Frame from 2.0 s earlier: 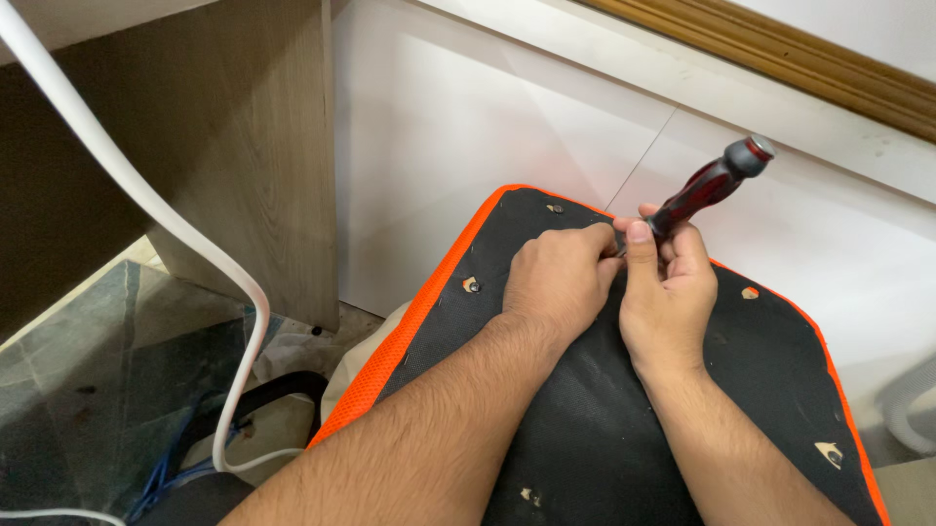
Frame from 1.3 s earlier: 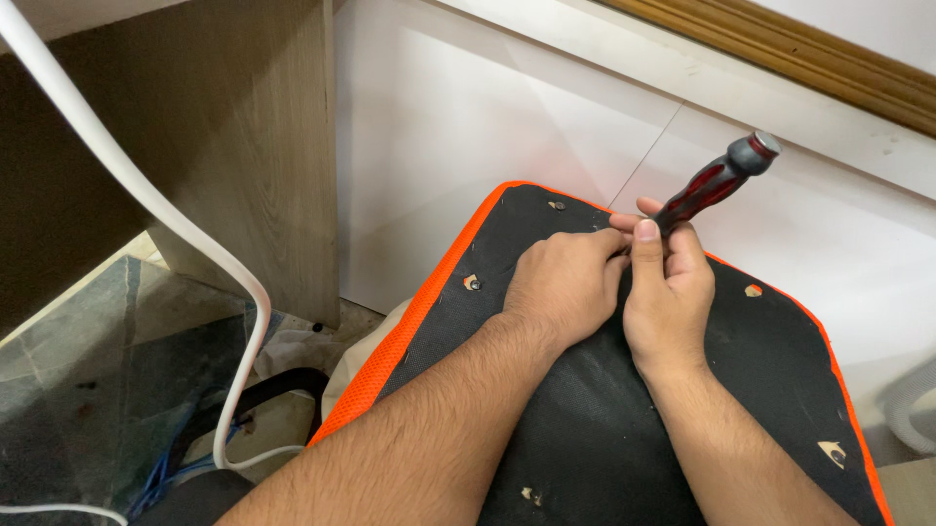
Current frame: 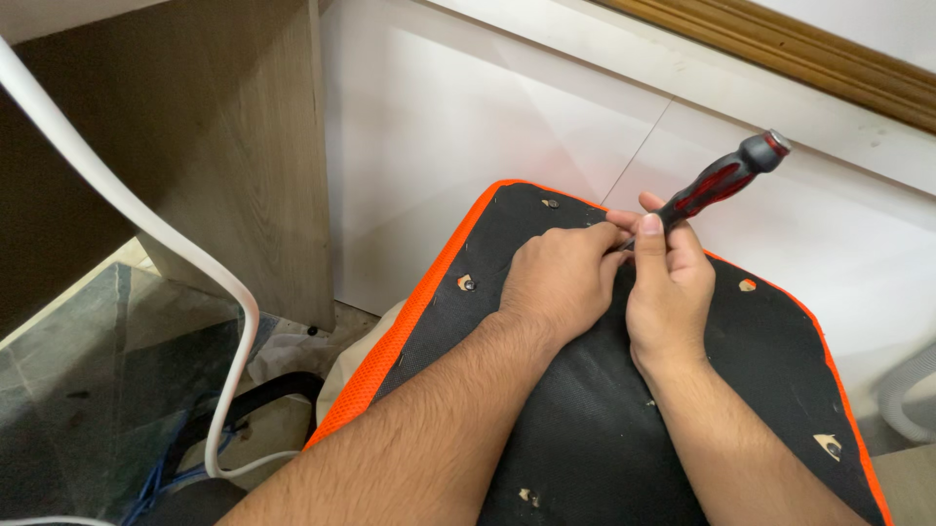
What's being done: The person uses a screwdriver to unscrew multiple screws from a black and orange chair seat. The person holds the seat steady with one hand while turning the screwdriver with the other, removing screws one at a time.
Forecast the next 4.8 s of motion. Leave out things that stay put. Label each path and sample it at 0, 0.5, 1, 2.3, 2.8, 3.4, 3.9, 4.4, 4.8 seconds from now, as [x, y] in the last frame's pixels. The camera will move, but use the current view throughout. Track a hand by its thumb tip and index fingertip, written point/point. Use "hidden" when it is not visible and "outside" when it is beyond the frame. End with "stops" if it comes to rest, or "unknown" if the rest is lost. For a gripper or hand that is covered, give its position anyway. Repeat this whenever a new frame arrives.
red and black screwdriver: [712, 184] [714, 187] [701, 178] [694, 171] [696, 181] [697, 171] [696, 180] [694, 182] [704, 192]
left hand: [627, 252]/[617, 250] [629, 253]/[621, 252] [618, 243]/[611, 243] [616, 241]/[609, 247] [611, 249]/[603, 250] [614, 252]/[610, 245] [612, 257]/[602, 254] stops
right hand: [652, 218]/[640, 197] [649, 222]/[643, 199] [628, 223]/[616, 212] [621, 225]/[596, 228] [619, 228]/[595, 225] [616, 226]/[608, 244] [616, 228]/[619, 246] [616, 225]/[611, 231] [615, 228]/[614, 237]

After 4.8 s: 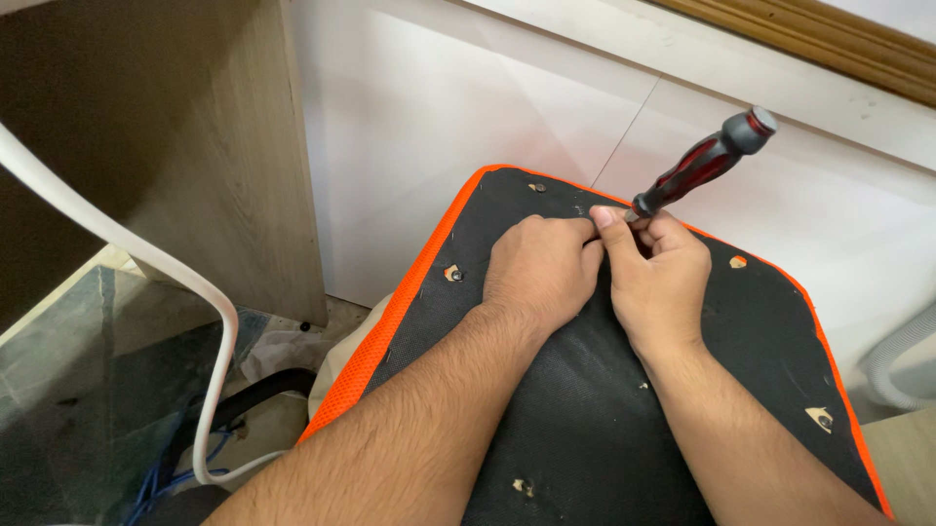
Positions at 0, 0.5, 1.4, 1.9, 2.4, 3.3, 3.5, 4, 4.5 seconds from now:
red and black screwdriver: [693, 171] [678, 152] [678, 152] [671, 155] [659, 141] [688, 153] [682, 154] [669, 138] [675, 145]
left hand: [598, 240]/[593, 246] [598, 237]/[590, 246] [596, 244]/[584, 249] [595, 243]/[585, 244] [595, 237]/[583, 240] [603, 237]/[591, 236] [600, 233]/[584, 246] [603, 240]/[586, 248] [615, 229]/[606, 227]
right hand: [603, 211]/[603, 221] [607, 208]/[602, 225] [602, 204]/[602, 219] [599, 213]/[596, 216] [600, 206]/[602, 211] [607, 204]/[599, 220] [603, 207]/[603, 228] [623, 189]/[641, 170] [642, 192]/[624, 170]

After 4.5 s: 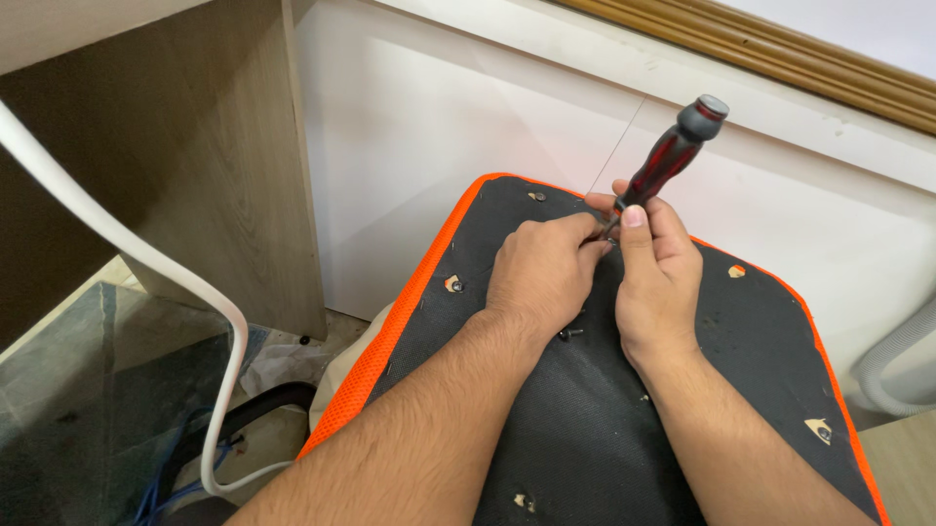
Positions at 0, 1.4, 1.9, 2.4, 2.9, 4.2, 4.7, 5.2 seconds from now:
right hand: [632, 208]/[615, 187] [602, 220]/[591, 224] [594, 220]/[578, 223] [601, 220]/[583, 211] [591, 225]/[575, 224] stops

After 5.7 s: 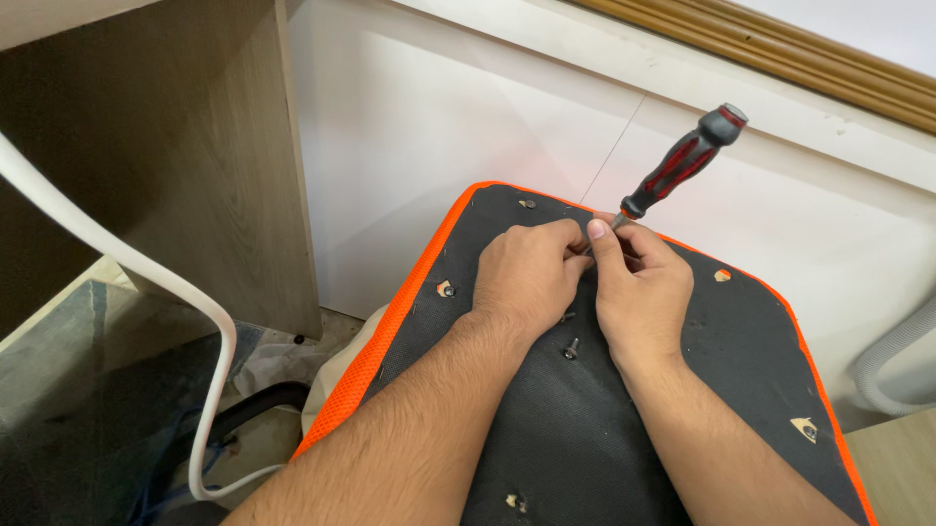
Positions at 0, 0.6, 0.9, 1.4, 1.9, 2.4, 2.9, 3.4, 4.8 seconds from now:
red and black screwdriver: [676, 168] [618, 170] [658, 164] [632, 164] [647, 160] [636, 163] [650, 158] [645, 152] [634, 169]
left hand: [589, 257]/[577, 255] [582, 254]/[571, 258] [579, 263]/[563, 263] [573, 262]/[566, 264] [574, 266]/[561, 261] [574, 262]/[563, 264] [571, 272]/[564, 265] [580, 265]/[563, 265] [576, 257]/[561, 261]
right hand: [598, 227]/[594, 226] [581, 235]/[593, 222] [584, 236]/[597, 211] [578, 240]/[589, 228] [581, 242]/[586, 223] [579, 242]/[584, 230] [590, 238]/[589, 219] [580, 238]/[594, 223] [575, 241]/[589, 233]

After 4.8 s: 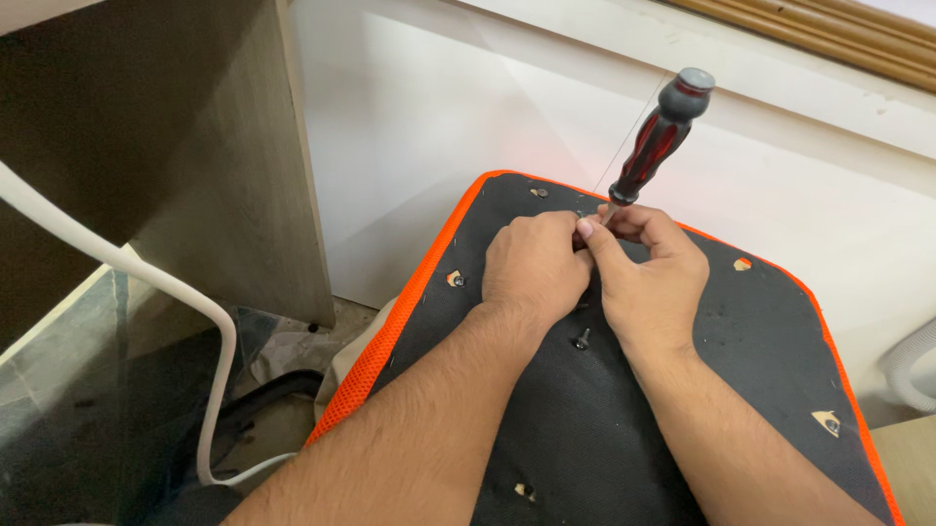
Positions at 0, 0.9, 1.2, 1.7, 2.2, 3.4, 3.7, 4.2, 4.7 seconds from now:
red and black screwdriver: [652, 148] [653, 134] [640, 134] [720, 145] [778, 185] [714, 169] [707, 167] [675, 157] [677, 135]
small black screw: hidden hidden hidden [607, 263] [565, 241] [583, 262] [584, 263] [592, 258] [588, 257]
left hand: [591, 241]/[575, 245] [587, 267]/[581, 258] [589, 271]/[575, 255] [594, 270]/[580, 251] [573, 246]/[570, 223] [582, 275]/[577, 222] [583, 272]/[579, 227] [596, 259]/[579, 255] [594, 263]/[584, 258]
right hand: [589, 225]/[604, 216] [603, 217]/[610, 199] [601, 219]/[608, 209] [646, 217]/[643, 204] [692, 225]/[700, 209] [636, 223]/[644, 208] [632, 225]/[640, 211] [606, 223]/[613, 226] [616, 209]/[606, 216]

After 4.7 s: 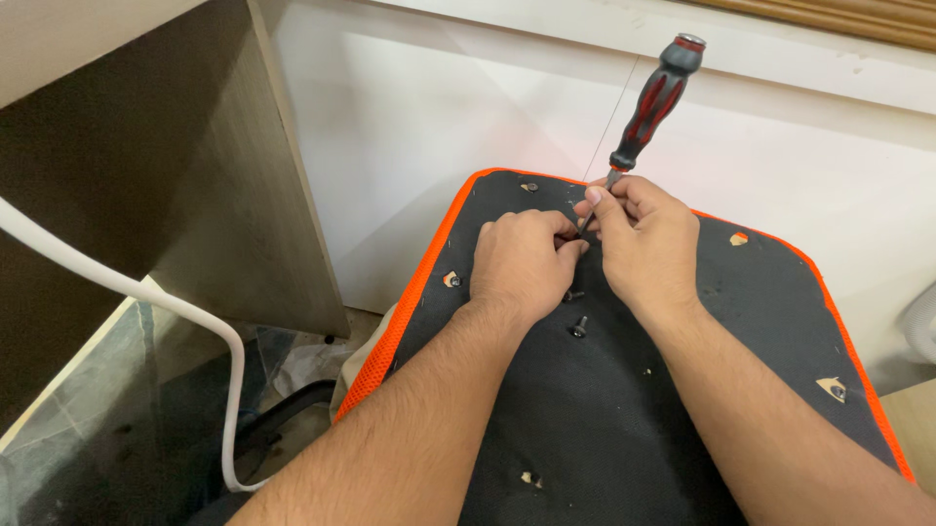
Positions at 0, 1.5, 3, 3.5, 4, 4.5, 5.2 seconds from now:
red and black screwdriver: [649, 113] [624, 119] [680, 125] [746, 171] [745, 210] [751, 189] [701, 154]
left hand: [581, 245]/[573, 242] [579, 221]/[568, 238] [586, 251]/[585, 226] [575, 246]/[579, 235] [579, 243]/[576, 239] [580, 244]/[575, 230] [576, 248]/[577, 239]
right hand: [598, 191]/[589, 198] [582, 211]/[576, 209] [648, 188]/[642, 181] [665, 192]/[637, 197] [640, 188]/[612, 210] [634, 192]/[616, 214] [609, 198]/[597, 227]

